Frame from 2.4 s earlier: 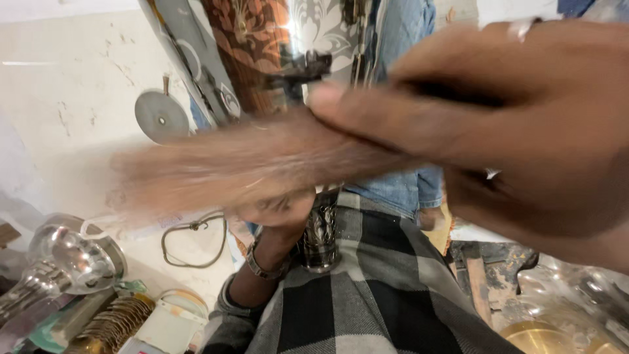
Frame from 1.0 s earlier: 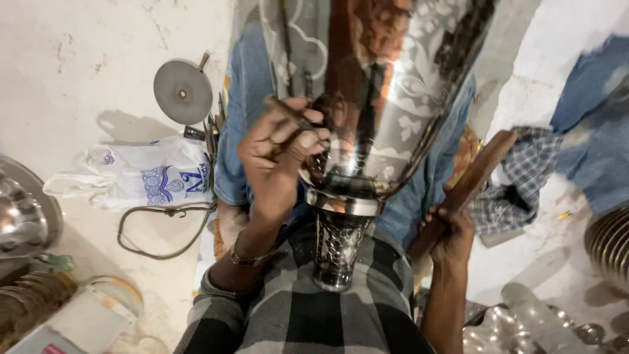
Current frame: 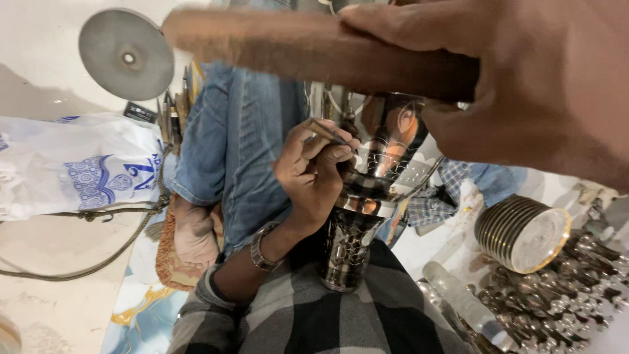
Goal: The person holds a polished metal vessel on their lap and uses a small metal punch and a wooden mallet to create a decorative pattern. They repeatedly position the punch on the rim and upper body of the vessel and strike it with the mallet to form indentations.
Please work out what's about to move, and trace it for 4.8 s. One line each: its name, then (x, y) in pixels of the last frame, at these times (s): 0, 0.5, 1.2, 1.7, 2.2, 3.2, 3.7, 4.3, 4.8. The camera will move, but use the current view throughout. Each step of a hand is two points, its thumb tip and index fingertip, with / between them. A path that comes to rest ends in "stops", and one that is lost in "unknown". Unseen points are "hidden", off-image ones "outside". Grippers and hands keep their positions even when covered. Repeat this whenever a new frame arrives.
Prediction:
wooden mallet stick: (319, 54) (351, 101) (416, 61) (473, 175) (569, 217) (451, 164) (488, 142) (578, 118) (421, 115)
small metal punch: (331, 136) (343, 137) (372, 143) (398, 151) (387, 148) (390, 139) (391, 135) (389, 142) (360, 137)
left hand: (336, 141)/(331, 123) (343, 140)/(349, 130) (359, 144)/(376, 124) (363, 160)/(404, 148) (354, 150)/(395, 146) (353, 131)/(387, 138) (355, 134)/(399, 126) (350, 143)/(392, 128) (343, 135)/(371, 128)
right hand: (420, 102)/(350, 33) (459, 126)/(383, 79) (503, 140)/(464, 83) (493, 226)/(530, 188) (497, 221)/(521, 208) (489, 228)/(502, 180) (473, 215)/(495, 172) (501, 201)/(513, 168) (504, 165)/(480, 138)

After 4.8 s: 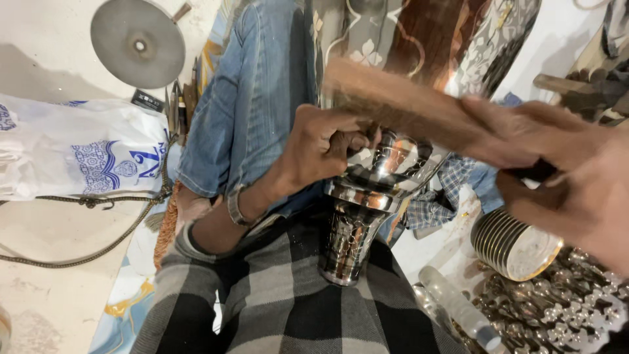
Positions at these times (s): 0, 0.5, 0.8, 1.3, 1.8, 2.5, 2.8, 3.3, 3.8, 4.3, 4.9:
wooden mallet stick: (428, 116) (364, 75) (351, 100) (342, 58) (366, 100) (445, 193) (418, 187) (402, 192) (398, 206) (389, 187) (375, 191)
small metal punch: (366, 136) (350, 128) (342, 135) (353, 135) (338, 135) (351, 193) (356, 159) (401, 170) (372, 172) (357, 171) (356, 170)
left hand: (349, 133)/(378, 127) (339, 136)/(353, 115) (339, 137)/(346, 135) (341, 139)/(360, 130) (343, 139)/(350, 135) (359, 202)/(364, 194) (360, 175)/(367, 152) (368, 166)/(411, 163) (349, 166)/(381, 163) (335, 170)/(364, 162) (336, 173)/(362, 162)
right hand: (507, 168)/(486, 140) (483, 105)/(420, 53) (445, 110)/(363, 50) (452, 95)/(380, 36) (432, 107)/(361, 45) (396, 222)/(414, 193) (373, 221)/(385, 203) (361, 227)/(373, 215) (370, 248)/(407, 225) (376, 248)/(397, 226) (369, 251)/(404, 219)

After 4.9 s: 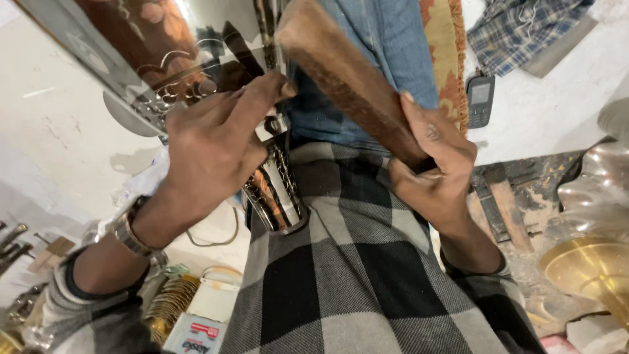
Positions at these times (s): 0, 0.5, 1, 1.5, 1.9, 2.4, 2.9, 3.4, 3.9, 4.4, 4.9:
wooden mallet stick: (352, 84) (468, 74) (318, 83) (323, 98) (416, 87) (384, 81) (332, 124) (408, 86) (298, 109) (341, 91) (366, 95)
small metal punch: (277, 92) (301, 96) (297, 96) (293, 97) (289, 97) (276, 105) (282, 106) (287, 107) (280, 103) (272, 98) (297, 107)
left hand: (251, 115)/(271, 80) (262, 112)/(297, 81) (248, 119)/(271, 89) (261, 114)/(271, 96) (248, 117)/(281, 89) (241, 131)/(267, 93) (268, 145)/(262, 105) (255, 102)/(285, 90) (247, 132)/(264, 111) (244, 117)/(260, 86) (261, 114)/(286, 99)
right hand: (401, 156)/(408, 96) (407, 143)/(437, 102) (398, 147)/(393, 97) (394, 163)/(396, 110) (397, 157)/(432, 108) (400, 154)/(406, 147) (377, 167)/(378, 199) (401, 155)/(430, 106) (398, 147)/(382, 112) (401, 152)/(398, 86) (411, 147)/(418, 128)

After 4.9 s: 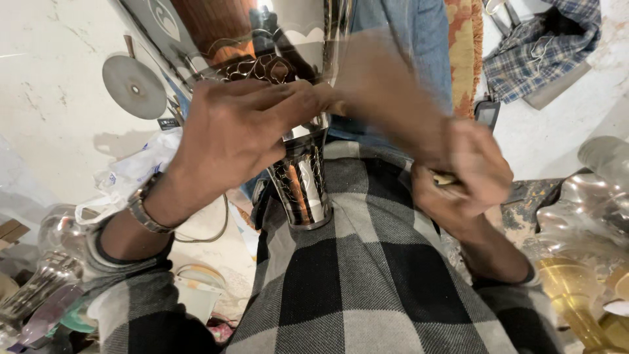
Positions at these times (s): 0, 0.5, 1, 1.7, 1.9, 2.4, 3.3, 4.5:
wooden mallet stick: (393, 103) (343, 106) (428, 78) (451, 87) (443, 109) (445, 62) (453, 72) (419, 83)
small metal punch: (329, 106) (331, 102) (332, 97) (327, 103) (340, 107) (358, 88) (348, 85) hidden
left hand: (291, 108)/(321, 97) (291, 123)/(295, 115) (309, 107)/(327, 86) (307, 139)/(312, 101) (310, 112)/(325, 99) (323, 90)/(350, 74) (309, 98)/(335, 85) (318, 97)/(326, 85)
right hand: (430, 157)/(442, 140) (436, 141)/(421, 105) (433, 162)/(459, 105) (471, 134)/(457, 108) (460, 142)/(517, 89) (449, 149)/(467, 94) (489, 137)/(490, 76) (507, 125)/(493, 93)

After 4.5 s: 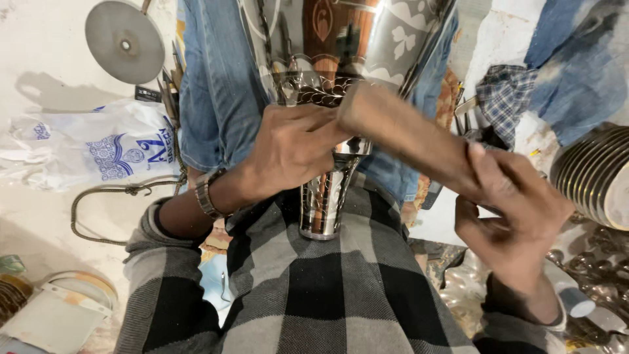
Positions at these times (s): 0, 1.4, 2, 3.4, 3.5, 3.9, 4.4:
wooden mallet stick: (418, 143) (489, 126) (422, 127) (411, 136) (420, 124) (535, 87) (383, 95)
small metal punch: hidden (362, 117) hidden hidden hidden (373, 102) (367, 95)
left hand: (341, 125)/(360, 118) (324, 114)/(354, 107) (348, 121)/(362, 106) (335, 134)/(339, 112) (346, 118)/(349, 111) (361, 111)/(375, 89) (307, 96)/(332, 93)
right hand: (469, 192)/(476, 165) (472, 189)/(499, 149) (483, 176)/(483, 134) (477, 177)/(477, 146) (482, 159)/(473, 111) (482, 166)/(507, 135) (497, 144)/(474, 110)

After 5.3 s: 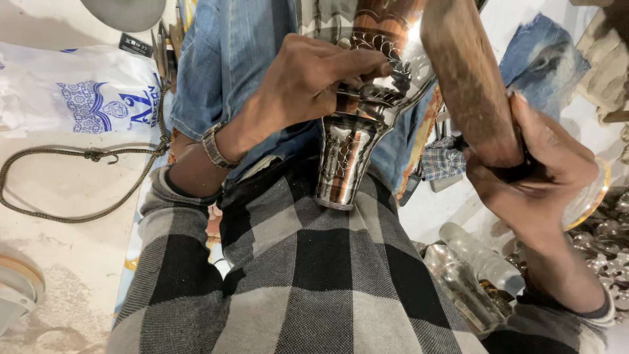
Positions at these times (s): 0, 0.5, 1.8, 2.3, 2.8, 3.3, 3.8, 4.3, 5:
wooden mallet stick: (472, 84) (444, 71) (428, 57) (375, 62) (453, 52) (388, 39) (374, 50) (369, 67) (292, 47)
small metal punch: (374, 70) (357, 73) (352, 76) (351, 78) (350, 79) (338, 77) (336, 78) hidden hidden
left hand: (363, 81)/(381, 64) (327, 74)/(361, 56) (330, 68)/(353, 68) (317, 85)/(333, 78) (335, 84)/(359, 66) (321, 77)/(337, 70) (317, 70)/(333, 74) (339, 77)/(344, 64) (310, 95)/(320, 89)
right hand: (480, 158)/(511, 105) (505, 139)/(518, 81) (492, 119)/(503, 62) (473, 104)/(464, 63) (497, 134)/(520, 69) (473, 108)/(452, 45) (477, 89)/(436, 29) (479, 83)/(446, 43) (423, 74)/(354, 8)

